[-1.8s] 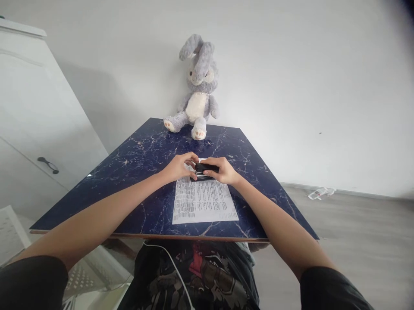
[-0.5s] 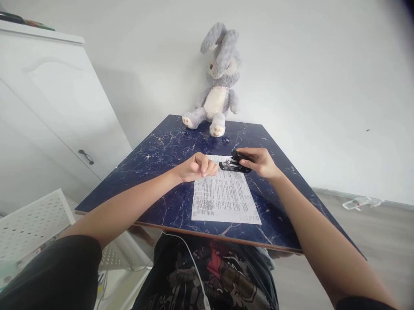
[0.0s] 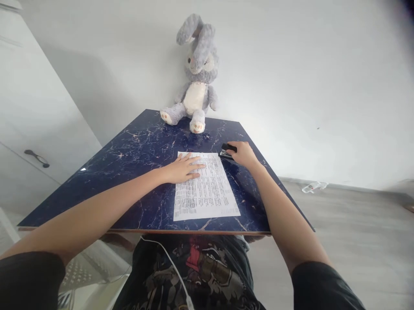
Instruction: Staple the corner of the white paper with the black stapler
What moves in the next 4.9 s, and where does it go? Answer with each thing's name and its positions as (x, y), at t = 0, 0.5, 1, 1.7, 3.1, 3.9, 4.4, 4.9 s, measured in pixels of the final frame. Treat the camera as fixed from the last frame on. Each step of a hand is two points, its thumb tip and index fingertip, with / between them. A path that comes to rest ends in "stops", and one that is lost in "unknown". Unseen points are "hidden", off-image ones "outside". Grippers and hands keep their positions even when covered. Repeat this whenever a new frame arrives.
black stapler: (228, 152) (220, 164) (221, 167) (218, 172) (189, 162) (238, 170) (221, 170) (203, 171)
white printed paper: (203, 185) (187, 187) (180, 190) (181, 189) (177, 190) (219, 183) (202, 182) (178, 182)
left hand: (198, 176)/(204, 167) (196, 173)/(202, 164) (198, 176)/(207, 174) (198, 175)/(205, 171) (184, 146)/(187, 154) (194, 159)/(196, 165) (195, 170)/(196, 175) (194, 161)/(197, 165)
right hand: (228, 151)/(225, 145) (220, 163)/(213, 157) (220, 168)/(211, 162) (215, 177)/(208, 172) (190, 167)/(192, 164) (220, 155)/(218, 147) unknown

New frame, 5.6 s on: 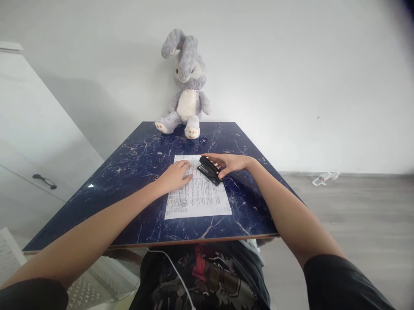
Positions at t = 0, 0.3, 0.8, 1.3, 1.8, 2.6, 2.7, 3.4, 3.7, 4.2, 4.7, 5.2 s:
black stapler: (210, 170) (209, 170) (208, 170) (207, 166) (195, 164) (205, 164) (204, 166) (206, 168) (206, 168) (206, 168) (203, 168) (202, 168)
small strip of staples: hidden hidden hidden hidden hidden hidden hidden hidden (160, 155) (174, 158) (184, 165) hidden
left hand: (193, 175)/(193, 165) (189, 169)/(191, 164) (184, 166)/(189, 163) (184, 162)/(189, 159) (189, 159)/(190, 161) (184, 156)/(186, 157) (186, 157)/(185, 154) (180, 158)/(180, 158) (161, 157)/(164, 151) (178, 157)/(174, 158) (189, 167)/(187, 165) (191, 173)/(191, 171)
right hand: (218, 178)/(201, 155) (220, 181)/(201, 155) (217, 180)/(201, 155) (208, 171)/(208, 167) (202, 162)/(196, 164) (207, 170)/(207, 165) (206, 174)/(206, 168) (204, 153)/(201, 153) (227, 151)/(228, 151) (212, 152)/(211, 151) (198, 170)/(203, 168) (198, 172)/(205, 169)

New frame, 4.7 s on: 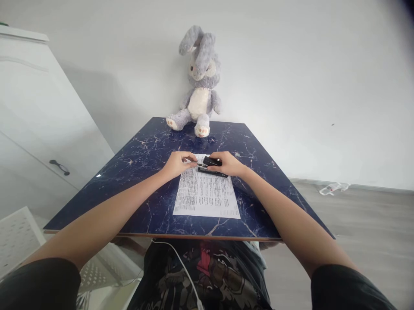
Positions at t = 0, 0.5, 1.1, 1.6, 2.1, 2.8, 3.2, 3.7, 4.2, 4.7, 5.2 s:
black stapler: (212, 166) (212, 166) (211, 166) (209, 170) (231, 158) (227, 169) (228, 170) (223, 172) (219, 174) (213, 174) (211, 176)
white printed paper: (206, 187) (206, 187) (206, 187) (206, 187) (206, 185) (190, 182) (187, 180) (186, 181) stops
left hand: (198, 164)/(196, 162) (200, 170)/(200, 168) (200, 170)/(200, 169) (199, 174)/(201, 165) (203, 173)/(206, 164) (207, 182)/(215, 173) (203, 179)/(210, 174) (208, 186)/(214, 175) (211, 188)/(212, 177) (211, 189)/(212, 178) (212, 189)/(211, 170)
right hand: (207, 168)/(212, 166) (208, 170)/(214, 168) (207, 170)/(214, 168) (206, 174)/(208, 171) (225, 157)/(227, 157) (225, 174)/(227, 172) (225, 174)/(228, 172) (218, 178)/(217, 175) (206, 160)/(212, 169) (208, 163)/(210, 169) (204, 168)/(208, 169)

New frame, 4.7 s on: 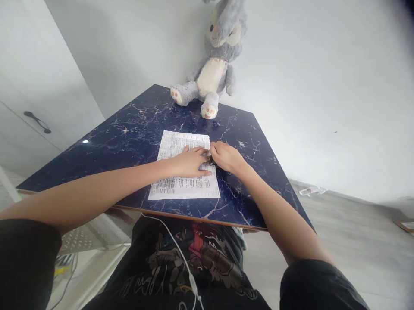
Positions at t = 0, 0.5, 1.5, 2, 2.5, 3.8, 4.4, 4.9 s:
black stapler: (215, 159) (212, 160) (201, 151) (252, 170) (232, 164) (226, 161) stops
white printed paper: (185, 165) (185, 165) (183, 169) (235, 180) (216, 175) (208, 172) stops
left hand: (212, 174)/(213, 163) (212, 174)/(213, 154) (203, 131)/(201, 139) (207, 135)/(205, 138) (202, 134)/(202, 139) (199, 153)/(201, 146) (193, 146)/(200, 146) (194, 142)/(199, 143)
right hand: (212, 147)/(212, 154) (207, 152)/(210, 153) (194, 151)/(200, 151) (260, 157)/(255, 162) (217, 143)/(215, 134) (225, 136)/(225, 141) (244, 170)/(228, 163) (238, 170)/(225, 160)

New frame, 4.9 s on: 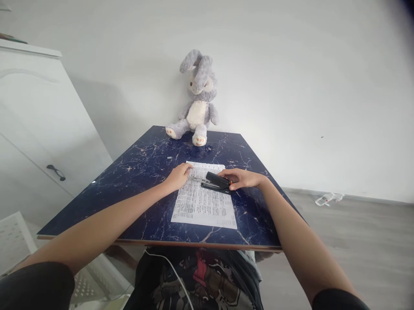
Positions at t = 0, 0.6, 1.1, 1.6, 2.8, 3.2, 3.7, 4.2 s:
black stapler: (217, 183) (203, 167) (207, 180) stops
small strip of staples: (170, 158) (170, 158) (170, 158) (170, 158) hidden hidden (188, 164) (190, 169)
left hand: (188, 170)/(193, 169) (196, 166)/(197, 170) (197, 165)/(191, 159) (202, 175)/(197, 168) (168, 165)/(174, 165) (183, 160)/(184, 162) (193, 167)/(192, 165) (194, 170)/(193, 168)
right hand: (227, 189)/(216, 181) (213, 172)/(204, 172) (207, 185)/(209, 181) (206, 174)/(200, 170) (231, 163)/(229, 159) (229, 165)/(226, 162) (225, 167)/(222, 165) (212, 170)/(209, 173)

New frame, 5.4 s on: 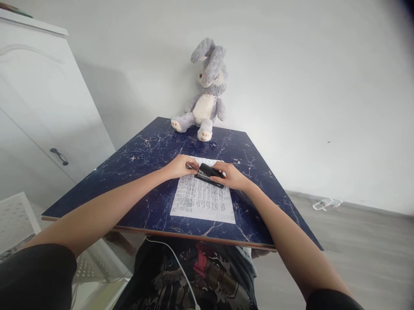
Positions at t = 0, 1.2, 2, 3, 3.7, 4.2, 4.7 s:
black stapler: (210, 176) (234, 161) (233, 176) (223, 182) (221, 183) (221, 184) (203, 175)
white printed paper: (203, 192) (205, 188) (197, 189) (184, 193) stops
left hand: (198, 173)/(200, 170) (205, 175)/(208, 168) (205, 186)/(216, 183) (203, 185)/(213, 182) (206, 188)/(216, 184) (205, 188)/(215, 185) (192, 154)/(199, 158)
right hand: (210, 178)/(211, 175) (233, 160)/(232, 157) (233, 175)/(228, 171) (222, 188)/(218, 182) (214, 188)/(212, 184) (216, 195)/(214, 186) (201, 180)/(207, 176)

